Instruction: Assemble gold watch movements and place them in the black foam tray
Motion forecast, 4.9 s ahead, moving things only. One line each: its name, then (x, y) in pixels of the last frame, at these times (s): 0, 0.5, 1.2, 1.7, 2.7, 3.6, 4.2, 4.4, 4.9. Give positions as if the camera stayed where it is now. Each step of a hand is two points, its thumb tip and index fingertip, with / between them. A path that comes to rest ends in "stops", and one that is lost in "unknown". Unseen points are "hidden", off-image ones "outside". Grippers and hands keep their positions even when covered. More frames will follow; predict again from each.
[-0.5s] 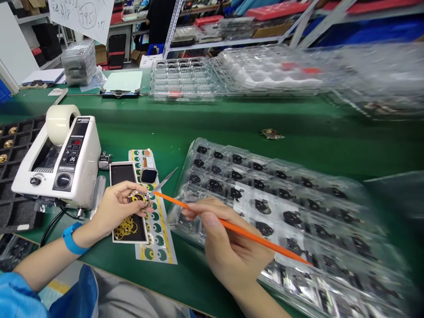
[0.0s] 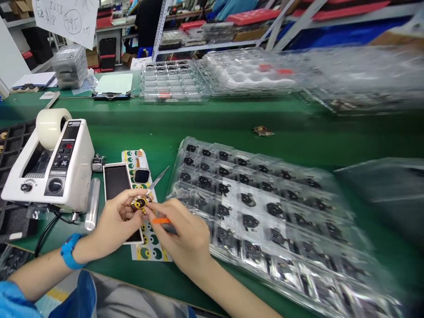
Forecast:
orange plastic stick: (161, 221) (167, 206) (153, 224) (223, 183) (179, 202) (163, 203) (171, 225) stops
gold watch case: (139, 203) (144, 205) (119, 180) (126, 185) (145, 199) (141, 201) (139, 203) stops
left hand: (148, 212)/(149, 193) (147, 219)/(154, 194) (127, 187)/(120, 169) (127, 190)/(128, 175) (145, 209)/(152, 186) (147, 202)/(143, 199) (151, 206)/(140, 198) (148, 207)/(148, 195) (142, 209)/(150, 198)
right hand: (150, 209)/(145, 209) (153, 201)/(149, 207) (164, 214)/(150, 212) (213, 181)/(203, 185) (151, 196)/(150, 203) (146, 198)/(147, 208) (151, 204)/(142, 204) (149, 204)/(142, 203) (147, 206)/(140, 206)

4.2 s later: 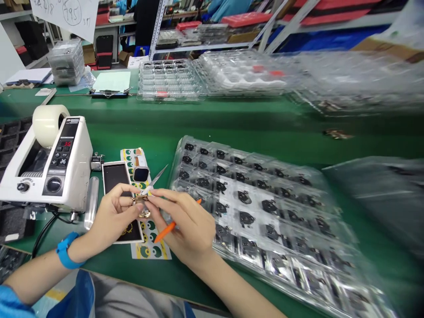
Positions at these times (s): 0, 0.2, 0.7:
left hand: (153, 205)/(141, 197) (149, 206)/(148, 194) (142, 209)/(151, 197)

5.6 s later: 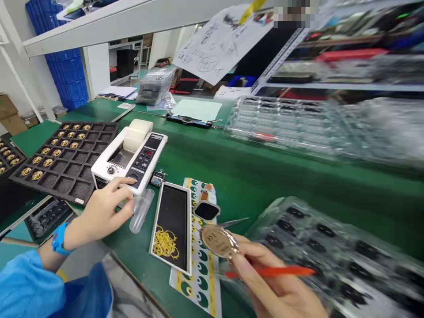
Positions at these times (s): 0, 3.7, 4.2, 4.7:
gold watch case: (219, 241) (247, 185) stops
gold watch case: hidden hidden (76, 147) (166, 210)
left hand: (124, 201)/(125, 210) (50, 165)/(53, 165) (82, 143)/(79, 144) (156, 196)/(147, 195)

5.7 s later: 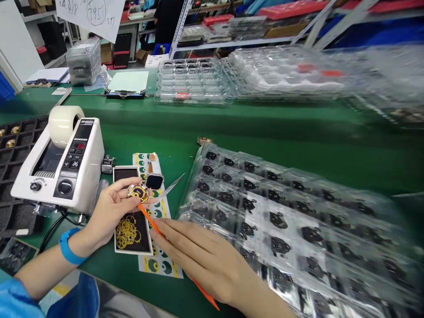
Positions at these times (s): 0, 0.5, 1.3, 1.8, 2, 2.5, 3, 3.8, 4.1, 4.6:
orange plastic stick: (178, 256) (200, 250) (264, 237) (182, 232) (177, 222) (183, 233) (207, 225) (202, 203) (286, 199) (278, 190)
gold watch case: (138, 193) (149, 202) (146, 211) (155, 213) (155, 213) (157, 211) (150, 205) (128, 180) (125, 184) (124, 182)
left hand: (146, 197)/(143, 181) (159, 210)/(155, 189) (161, 216)/(158, 206) (164, 226)/(166, 201) (159, 227)/(166, 201) (153, 225)/(165, 201) (148, 215)/(161, 193) (136, 192)/(129, 170) (133, 195)/(127, 172) (132, 196)/(122, 174)
right hand: (178, 254)/(150, 239) (175, 229)/(160, 220) (237, 220)/(207, 214) (167, 215)/(164, 218) (167, 209)/(162, 212) (169, 217)/(169, 228) (176, 221)/(180, 233) (207, 201)/(194, 202) (268, 200)/(247, 196) (242, 197)/(240, 189)

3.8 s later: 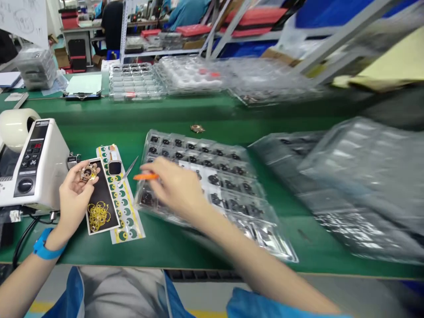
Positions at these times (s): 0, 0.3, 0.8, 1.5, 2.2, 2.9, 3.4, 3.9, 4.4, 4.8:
orange plastic stick: (147, 177) (196, 162) (190, 157) (185, 155) (144, 180) (141, 184) (133, 192) (132, 188) (149, 218) (138, 202)
gold watch case: (89, 171) (88, 175) (88, 175) (104, 183) (119, 188) (118, 187) (116, 187) (115, 191) (107, 191) (113, 190)
small black watch component: hidden hidden hidden (162, 151) (120, 188) (118, 188) hidden hidden hidden hidden
left hand: (97, 180)/(90, 163) (95, 182)/(88, 165) (95, 184)/(86, 168) (107, 185)/(107, 171) (118, 197)/(122, 177) (120, 197)/(122, 178) (120, 191)/(118, 182) (122, 192)/(115, 187) (111, 192)/(107, 194) (120, 192)/(116, 187)
right hand: (149, 174)/(142, 177) (188, 165)/(178, 166) (173, 167)/(172, 162) (169, 151)/(163, 159) (124, 185)/(125, 190) (124, 184)/(123, 189) (123, 186)/(122, 188) (121, 188)/(126, 196) (124, 198)/(120, 198) (122, 190)/(116, 190)

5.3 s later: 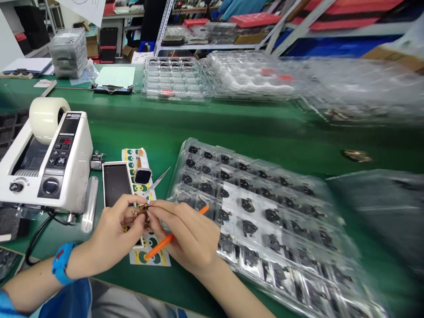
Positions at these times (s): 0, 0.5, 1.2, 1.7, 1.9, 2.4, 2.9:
orange plastic stick: (175, 234) (174, 235) (181, 240) (184, 231) (176, 230) (180, 229) (184, 229)
gold watch case: (141, 213) (142, 213) (140, 218) (133, 208) (136, 212) (141, 221) (147, 233)
left hand: (146, 216)/(148, 207) (146, 218)/(150, 209) (151, 223)/(142, 220) (142, 207)/(148, 205) (140, 216)/(151, 202) (22, 222)/(46, 226) (53, 227)/(52, 254)
right hand: (153, 212)/(144, 212) (151, 213)/(145, 213) (151, 217)/(149, 226) (157, 207)/(178, 234) (140, 219)/(142, 227) unknown

